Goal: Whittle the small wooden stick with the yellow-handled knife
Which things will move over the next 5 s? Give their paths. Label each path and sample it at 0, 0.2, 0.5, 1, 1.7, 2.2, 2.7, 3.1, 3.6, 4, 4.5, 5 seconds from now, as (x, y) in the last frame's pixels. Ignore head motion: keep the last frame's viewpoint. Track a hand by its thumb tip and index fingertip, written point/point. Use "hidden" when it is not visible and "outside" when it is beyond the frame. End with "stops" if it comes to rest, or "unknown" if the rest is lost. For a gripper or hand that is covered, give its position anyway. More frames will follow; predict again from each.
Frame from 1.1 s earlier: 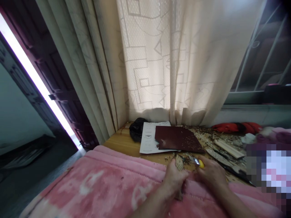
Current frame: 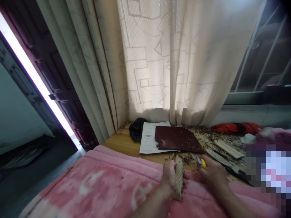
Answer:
yellow-handled utility knife: (204, 163) (203, 163) (202, 164) (199, 166) (195, 170) (195, 170) (195, 170) (195, 170) (195, 170) (198, 163) (198, 164) (194, 169)
small wooden stick: (179, 178) (179, 178) (179, 179) (177, 179) (177, 181) (177, 183) (179, 182) (180, 170) (181, 169) (185, 171) (179, 177) (178, 183)
left hand: (176, 161)/(185, 171) (176, 160)/(181, 167) (181, 164)/(181, 164) (184, 168)/(183, 166) (189, 172)/(186, 167) (192, 174)/(189, 168) (189, 174)/(188, 170) (185, 172)/(186, 170) (185, 172)/(186, 168) (188, 175)/(189, 175) (188, 170)/(187, 170) (189, 172)/(187, 168)
right hand: (198, 161)/(200, 164) (197, 161)/(198, 163) (197, 162)/(197, 162) (196, 163)/(195, 163) (189, 169)/(193, 170) (188, 170)/(194, 169) (191, 170)/(194, 167) (192, 169)/(194, 166) (192, 169)/(194, 167) (199, 164)/(199, 164) (198, 164)/(198, 165) (192, 168)/(193, 169)

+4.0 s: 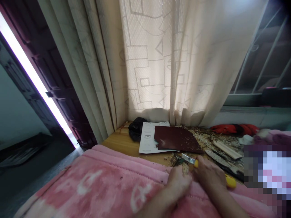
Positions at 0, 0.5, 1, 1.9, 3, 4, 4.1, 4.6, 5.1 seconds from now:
yellow-handled utility knife: (197, 163) (198, 164) (193, 170) (192, 169) stops
small wooden stick: (184, 171) (179, 178) (177, 184) (178, 181) (179, 178) stops
left hand: (187, 175)/(188, 175) (188, 171)/(186, 170) (189, 172)/(186, 169) (188, 170)/(187, 166) (186, 168)/(184, 163) (187, 170)/(186, 166) (186, 170)/(186, 165) (186, 169)/(186, 166) (184, 169)/(183, 164)
right hand: (198, 164)/(198, 165) (197, 165)/(197, 166) (192, 169)/(192, 169) (190, 169)/(192, 168) (193, 167)/(192, 168) (194, 166)/(193, 166) (194, 166)/(192, 166) (194, 166)/(193, 167) (190, 167)/(192, 169)

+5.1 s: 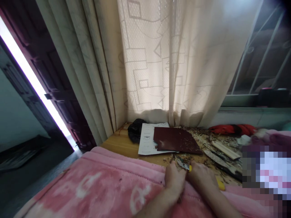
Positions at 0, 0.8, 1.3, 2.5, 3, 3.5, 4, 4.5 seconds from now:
yellow-handled utility knife: (191, 168) (191, 168) (191, 168) (195, 164) (191, 169) stops
right hand: (189, 167)/(191, 170) (190, 167)/(191, 170) (191, 167)/(192, 169) (195, 165)/(194, 165) (187, 168)/(191, 169) (186, 169)/(191, 169) (186, 170)/(191, 169) (191, 168)/(192, 168)

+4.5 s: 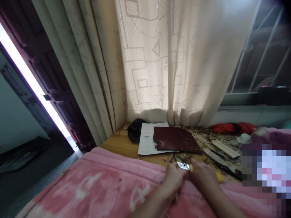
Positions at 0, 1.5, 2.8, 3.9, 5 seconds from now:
yellow-handled utility knife: (191, 168) (192, 167) (197, 160) (192, 166) (193, 167)
small wooden stick: (176, 181) hidden (182, 169) (175, 182) (173, 184)
right hand: (191, 167)/(192, 167) (191, 167)/(192, 167) (196, 161)/(196, 162) (186, 167)/(191, 166) (184, 169)/(192, 166)

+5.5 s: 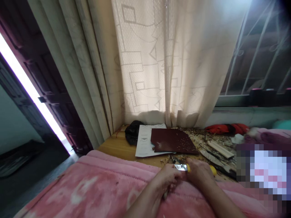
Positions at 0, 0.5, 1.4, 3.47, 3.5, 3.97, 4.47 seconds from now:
yellow-handled utility knife: (189, 168) (189, 168) (188, 169) (192, 162) stops
small wooden stick: (169, 187) (169, 186) (169, 186) (177, 179) (177, 177) (172, 179) (172, 178)
left hand: (180, 178)/(181, 174) (182, 177)/(182, 174) (181, 179)/(181, 177) (184, 189)/(182, 184) (182, 185)/(180, 181) (183, 174)/(185, 172) (179, 172)/(179, 168)
right hand: (185, 169)/(188, 167) (186, 169)/(188, 167) (186, 170)/(188, 168) (194, 164)/(193, 163) (194, 164)/(193, 163) (192, 162)/(192, 164) (191, 162)/(191, 164)

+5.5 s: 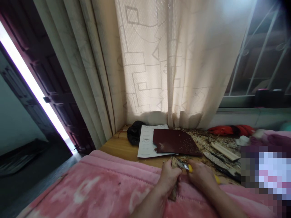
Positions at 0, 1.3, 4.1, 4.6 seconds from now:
small wooden stick: (175, 180) (176, 180) (178, 175) (178, 179)
left hand: (181, 172)/(181, 167) (184, 172)/(184, 168) (186, 169)/(181, 164) (185, 172)/(183, 167)

